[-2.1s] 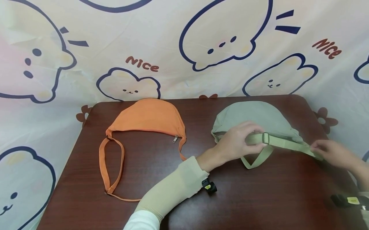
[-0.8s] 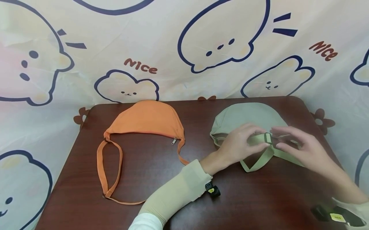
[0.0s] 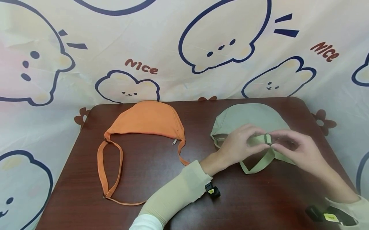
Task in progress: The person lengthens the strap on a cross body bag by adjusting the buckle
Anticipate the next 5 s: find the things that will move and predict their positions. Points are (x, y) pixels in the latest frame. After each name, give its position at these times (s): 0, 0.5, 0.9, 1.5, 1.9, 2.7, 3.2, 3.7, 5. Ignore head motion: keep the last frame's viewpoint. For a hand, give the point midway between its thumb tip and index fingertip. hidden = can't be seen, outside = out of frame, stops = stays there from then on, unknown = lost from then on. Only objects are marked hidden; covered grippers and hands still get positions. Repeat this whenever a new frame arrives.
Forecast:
left hand: (264, 141) (253, 141) (252, 140) (252, 141) (254, 142) (243, 140) (241, 140) (244, 138) (234, 139)
right hand: (268, 142) (269, 140) (267, 141) (264, 141) (261, 142) (260, 139) (261, 138) (254, 139) (246, 139)

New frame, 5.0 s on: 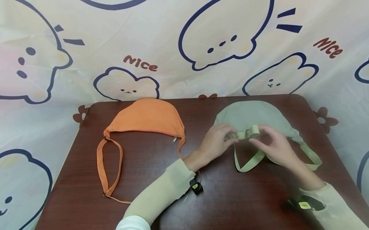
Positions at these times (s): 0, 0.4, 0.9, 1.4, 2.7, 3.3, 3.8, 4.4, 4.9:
left hand: (235, 137) (235, 137) (227, 140) (230, 139) (226, 136) (229, 134) (230, 136) stops
right hand: (247, 137) (241, 137) (240, 138) (242, 136) (236, 137) (238, 135) (235, 137) (235, 137) (236, 140)

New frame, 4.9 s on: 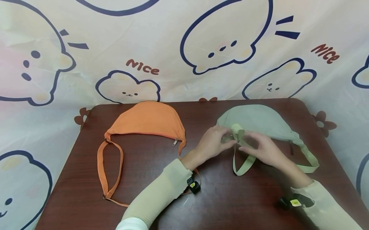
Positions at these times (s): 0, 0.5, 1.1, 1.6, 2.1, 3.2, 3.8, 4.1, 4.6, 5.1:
left hand: (231, 140) (229, 140) (229, 140) (225, 140) (225, 140) (230, 143) (230, 145) (229, 147) (219, 134) (213, 130)
right hand: (236, 143) (239, 141) (254, 144) (271, 151) (280, 155) (252, 151) (248, 155) (249, 158) (251, 166) (251, 170)

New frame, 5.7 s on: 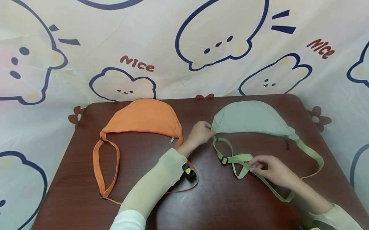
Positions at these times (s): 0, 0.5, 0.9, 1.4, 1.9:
left hand: (210, 131) (210, 128) (207, 123) (203, 120) (202, 121)
right hand: (246, 168) (247, 173) (251, 192) (267, 212) (262, 198)

